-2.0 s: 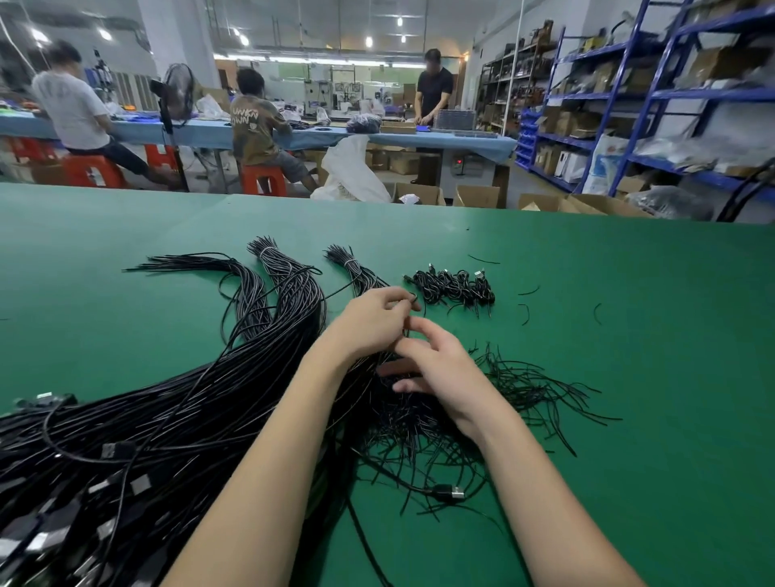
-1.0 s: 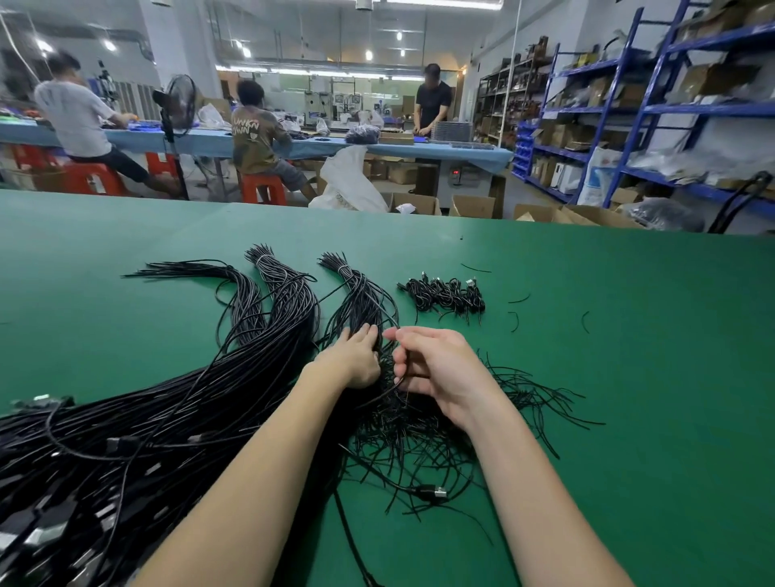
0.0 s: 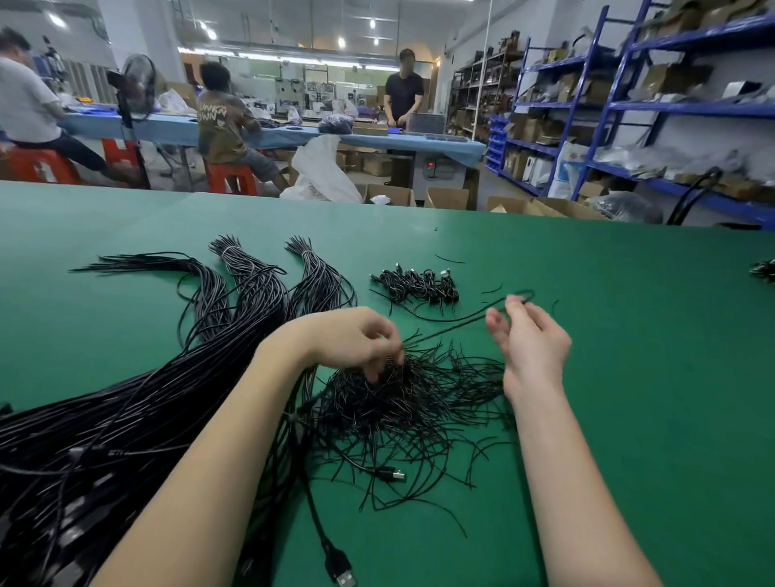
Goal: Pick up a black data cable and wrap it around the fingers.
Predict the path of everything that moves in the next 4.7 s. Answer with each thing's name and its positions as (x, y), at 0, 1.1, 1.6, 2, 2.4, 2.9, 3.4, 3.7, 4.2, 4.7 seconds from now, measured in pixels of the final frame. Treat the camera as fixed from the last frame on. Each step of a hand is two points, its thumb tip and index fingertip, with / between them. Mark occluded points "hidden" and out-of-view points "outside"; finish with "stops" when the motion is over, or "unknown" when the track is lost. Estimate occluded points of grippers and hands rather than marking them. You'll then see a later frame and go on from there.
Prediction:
black USB data cable: (454, 324) (388, 320) (374, 318) (385, 342) (380, 309) (389, 360) (381, 303) (392, 370) (388, 333) (394, 328)
left hand: (403, 343)/(404, 364) (382, 251)/(427, 276) (384, 236)/(455, 274) (440, 299)/(447, 367) (394, 264)/(447, 281) (440, 319)/(455, 358) (386, 253)/(434, 272) (440, 348)/(441, 393) (418, 297)/(426, 322) (424, 314)/(426, 323)
right hand: (510, 299)/(509, 303) (399, 329)/(383, 339) (391, 338)/(417, 379) (420, 302)/(419, 335) (392, 332)/(410, 378) (429, 327)/(419, 329) (393, 333)/(404, 372) (408, 338)/(418, 358) (413, 312)/(419, 311) (413, 336)/(401, 319)

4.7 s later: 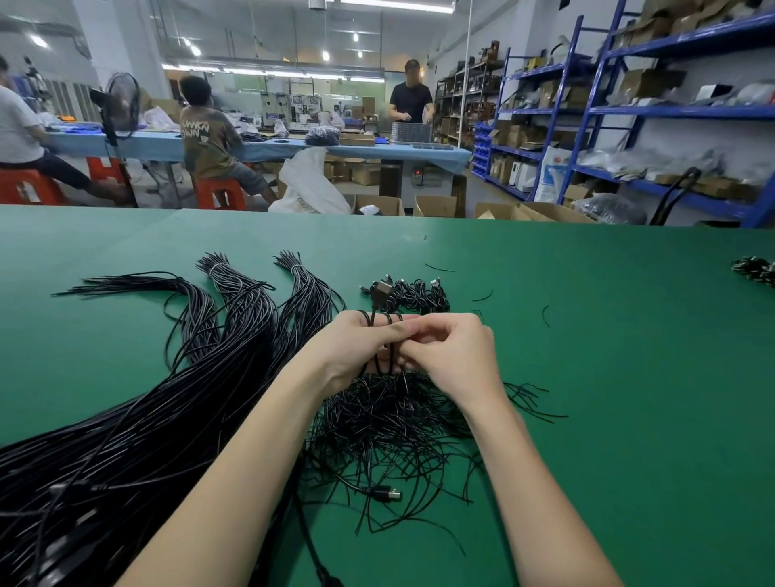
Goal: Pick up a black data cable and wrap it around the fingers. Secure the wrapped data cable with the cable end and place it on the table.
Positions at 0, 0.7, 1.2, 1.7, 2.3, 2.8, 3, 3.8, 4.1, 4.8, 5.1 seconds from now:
black USB data cable: (385, 343) (417, 345) (435, 344) (414, 346) (426, 370) (418, 363) (414, 350) (415, 342) (407, 366) (370, 319) (395, 312)
left hand: (415, 328)/(418, 335) (440, 357)/(442, 380) (439, 334)/(436, 357) (435, 320)/(424, 344) (439, 336)/(450, 363) (436, 329)/(451, 330) (423, 329)/(437, 332) (425, 346)/(437, 359) (434, 351)/(444, 352) (382, 304)/(388, 313) (403, 310)/(404, 337)
right hand: (404, 349)/(392, 333) (406, 305)/(402, 327) (433, 290)/(430, 333) (428, 314)/(423, 320) (403, 299)/(404, 313) (408, 317)/(405, 311) (423, 328)/(422, 320) (398, 313)/(407, 344) (400, 309)/(392, 321) (383, 389)/(388, 398) (401, 310)/(401, 315)

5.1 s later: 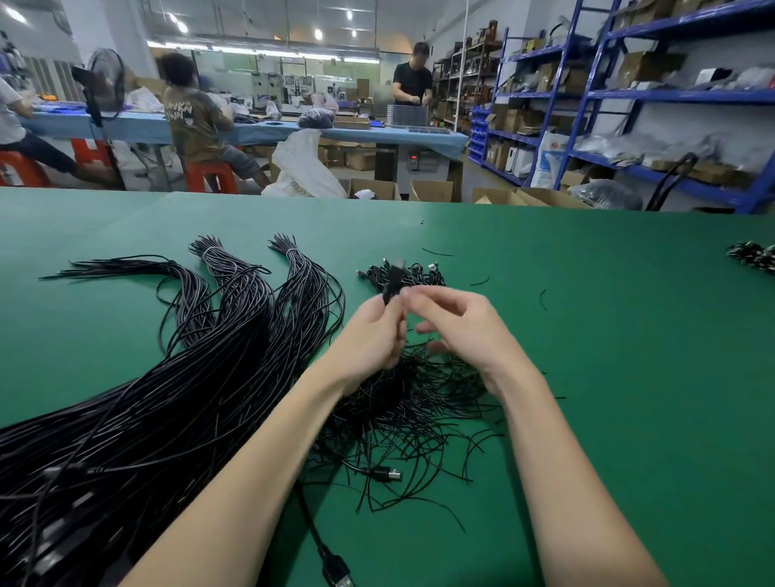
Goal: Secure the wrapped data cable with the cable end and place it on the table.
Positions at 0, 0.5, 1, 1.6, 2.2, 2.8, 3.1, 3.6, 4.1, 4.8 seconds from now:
black USB data cable: (395, 294) (422, 324) (391, 302) (384, 305) (393, 310) (390, 309) (394, 308) (411, 302) (425, 307) (422, 313)
black twist tie: hidden hidden hidden hidden (416, 392) (442, 317) (408, 307) (404, 307) (419, 315) (424, 318)
left hand: (403, 292)/(403, 319) (427, 324)/(437, 315) (382, 311)/(401, 314) (374, 318)/(368, 312) (393, 313)/(390, 315) (394, 306)/(393, 308) (394, 305)/(394, 302) (398, 302)/(397, 301) (421, 308)/(420, 306) (421, 300)/(428, 304)
right hand: (401, 291)/(401, 297) (416, 288)/(414, 303) (407, 374)/(414, 372) (406, 392)/(410, 385) (411, 390)/(413, 391) (456, 308)/(457, 307) (412, 309)/(417, 304) (404, 307)/(405, 312) (414, 322)/(414, 328) (422, 329)/(419, 333)

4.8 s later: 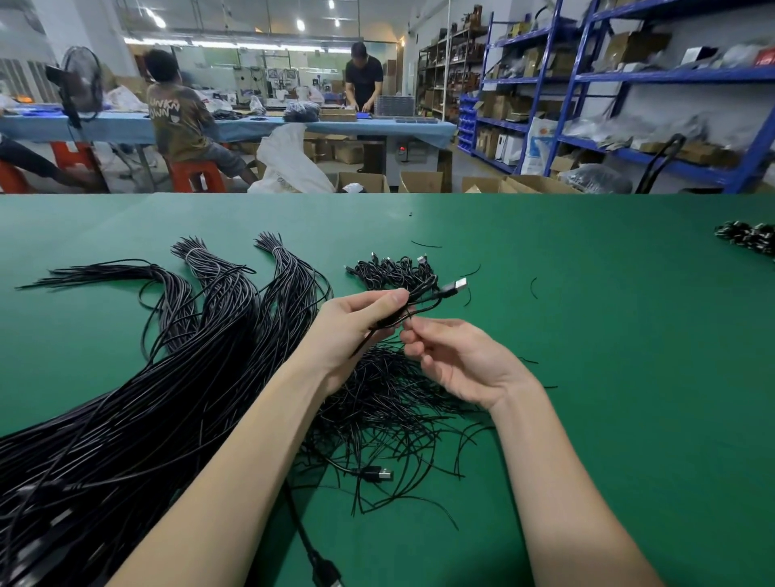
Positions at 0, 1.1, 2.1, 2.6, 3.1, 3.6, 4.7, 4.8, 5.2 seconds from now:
black USB data cable: (406, 309) (414, 364) (393, 319) (406, 328) (393, 320) (422, 330) (425, 310) (417, 298) (396, 303)
black twist tie: (408, 315) (403, 345) (409, 314) (425, 318) (403, 308) (422, 335) (427, 312) (423, 298) (406, 308)
left hand: (404, 296)/(412, 300) (407, 369)/(405, 355) (408, 323)/(399, 308) (423, 328)/(407, 322) (404, 311)/(409, 318) (421, 337)/(427, 321) (416, 314)/(421, 298) (406, 300)/(412, 297) (406, 308)/(402, 300)
right hand: (407, 326)/(403, 330) (404, 343)/(406, 345) (406, 320)/(412, 317) (422, 322)/(420, 329) (403, 311)/(404, 315) (422, 338)/(408, 339) (427, 313)/(420, 312) (429, 297)/(428, 298) (409, 308)/(410, 309)

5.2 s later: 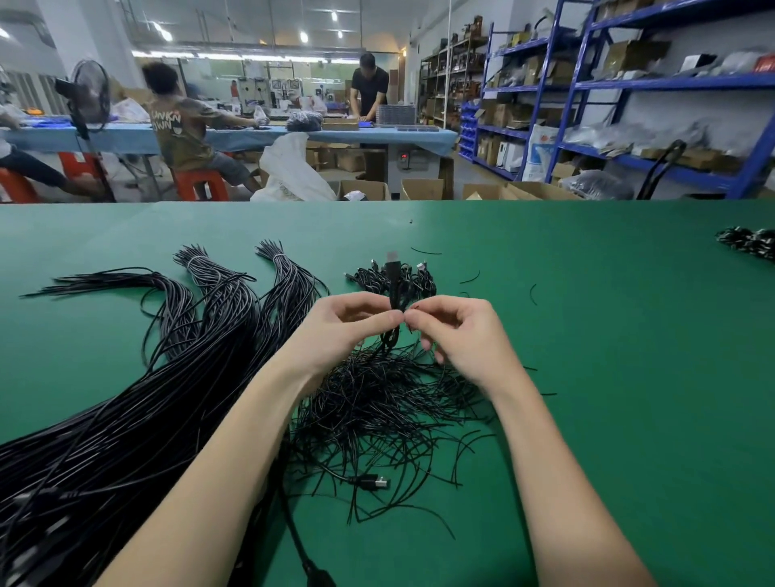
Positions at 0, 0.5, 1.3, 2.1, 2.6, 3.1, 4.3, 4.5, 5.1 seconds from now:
black USB data cable: (392, 310) (388, 299) (398, 288) (395, 305) (387, 307) (393, 303) (425, 314) (413, 315) (402, 310)
black twist tie: (402, 315) (400, 295) (405, 302) (404, 304) (396, 316) (403, 303) (432, 310) (422, 307) (413, 309)
left hand: (402, 315)/(398, 307) (395, 291)/(391, 292) (399, 307)/(402, 292) (397, 313)/(402, 298) (377, 273)/(390, 304) (405, 329)/(410, 304) (410, 318)/(419, 308) (402, 308)/(414, 308) (411, 317)/(381, 285)
right hand: (405, 315)/(406, 317) (408, 308)/(413, 288) (409, 291)/(406, 315) (409, 294)/(407, 316) (397, 310)/(398, 328) (408, 301)/(409, 329) (427, 302)/(429, 319) (426, 289)/(426, 312) (417, 295)/(416, 321)

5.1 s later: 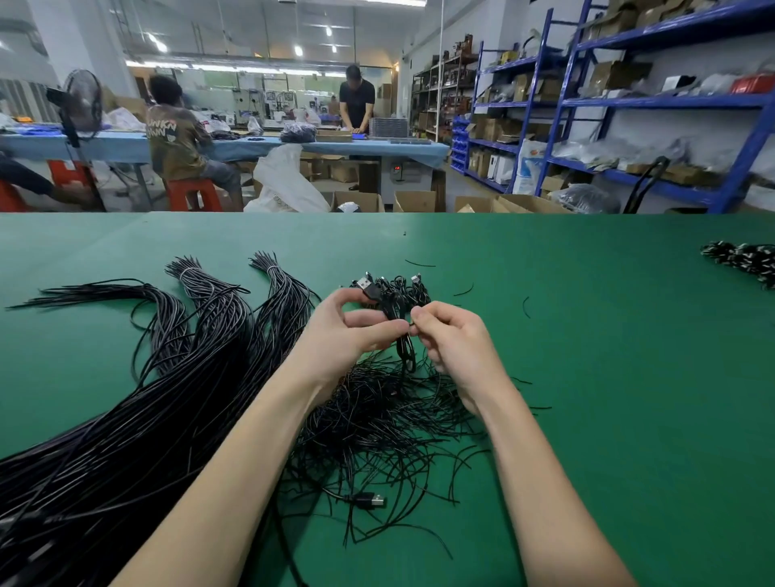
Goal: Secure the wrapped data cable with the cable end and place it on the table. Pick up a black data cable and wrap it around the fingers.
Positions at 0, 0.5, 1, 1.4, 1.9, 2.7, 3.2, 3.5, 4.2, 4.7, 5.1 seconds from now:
black USB data cable: (398, 324) (400, 316) (386, 322) (401, 321) (395, 290) (407, 296) stops
black twist tie: (409, 323) (409, 317) (393, 317) (403, 322) hidden hidden hidden hidden hidden hidden hidden
black USB data cable: hidden hidden hidden hidden hidden hidden hidden (286, 346) (323, 336) (352, 330) (347, 330)
left hand: (408, 331)/(377, 299) (403, 321)/(396, 308) (390, 316)/(375, 303) (355, 330)/(361, 326) (370, 350)/(370, 353) (365, 350)/(367, 353) (288, 359)/(279, 348) (273, 365)/(266, 344) (329, 306)/(322, 314) (355, 308)/(359, 338) (358, 304)/(362, 318)
right hand: (413, 309)/(412, 335) (403, 323)/(418, 361) (394, 325)/(394, 317) (404, 324)/(409, 318) (398, 283)/(402, 265) (398, 349)/(388, 343) (385, 356)/(377, 351) (380, 355)/(370, 353) (313, 348)/(314, 348) (369, 316)/(362, 315) (328, 349)/(314, 374)

